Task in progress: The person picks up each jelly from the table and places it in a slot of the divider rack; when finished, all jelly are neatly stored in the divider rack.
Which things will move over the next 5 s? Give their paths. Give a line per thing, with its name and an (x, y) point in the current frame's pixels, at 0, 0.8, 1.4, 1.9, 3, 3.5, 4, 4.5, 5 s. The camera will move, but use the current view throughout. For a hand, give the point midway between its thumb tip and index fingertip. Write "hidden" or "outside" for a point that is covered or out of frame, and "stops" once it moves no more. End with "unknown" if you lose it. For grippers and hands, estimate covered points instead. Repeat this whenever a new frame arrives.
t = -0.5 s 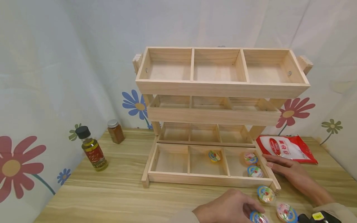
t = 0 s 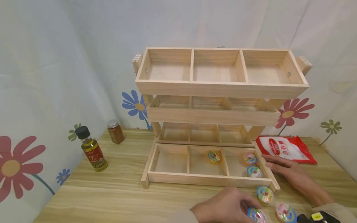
pink jelly cup: (257, 216) (243, 191) (223, 167) (217, 161) (216, 166) stops
left hand: (253, 215) (240, 189) (220, 166) (214, 160) (213, 165) stops

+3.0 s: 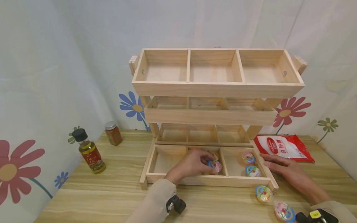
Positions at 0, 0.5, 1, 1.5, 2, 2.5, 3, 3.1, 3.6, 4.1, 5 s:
left hand: (211, 165) (212, 166) (212, 167) (211, 167) (212, 167) (210, 164) (213, 161) (216, 161) (235, 167) (249, 175) (255, 187)

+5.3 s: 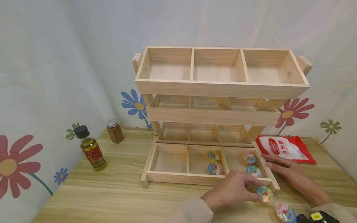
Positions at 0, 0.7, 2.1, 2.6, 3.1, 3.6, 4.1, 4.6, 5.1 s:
yellow jelly cup: (265, 195) (265, 195) (265, 195) (265, 196) (266, 197) (261, 195) (242, 183) (215, 165) (194, 153)
left hand: (257, 190) (258, 192) (263, 193) (263, 195) (263, 195) (261, 194) (239, 182) (213, 165) (192, 152)

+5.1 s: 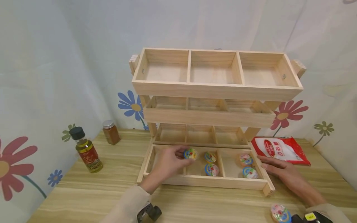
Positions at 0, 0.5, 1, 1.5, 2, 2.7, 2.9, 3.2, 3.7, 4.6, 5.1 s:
yellow jelly cup: (190, 155) (179, 150) (176, 152) (176, 154) stops
left hand: (189, 154) (177, 150) (174, 151) (175, 154) (174, 155) (181, 148) (195, 152) (215, 160) (242, 173) (266, 197) (272, 205)

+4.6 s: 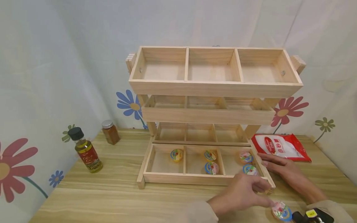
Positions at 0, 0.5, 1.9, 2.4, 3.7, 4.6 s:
pink jelly cup: (282, 211) (282, 211) (282, 211) (282, 212) (204, 171) (172, 161)
left hand: (267, 195) (272, 202) (276, 208) (276, 209) (201, 171) (168, 160)

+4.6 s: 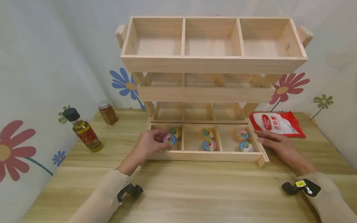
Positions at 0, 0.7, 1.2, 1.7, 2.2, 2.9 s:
pink jelly cup: (170, 139) (171, 143) (174, 144) stops

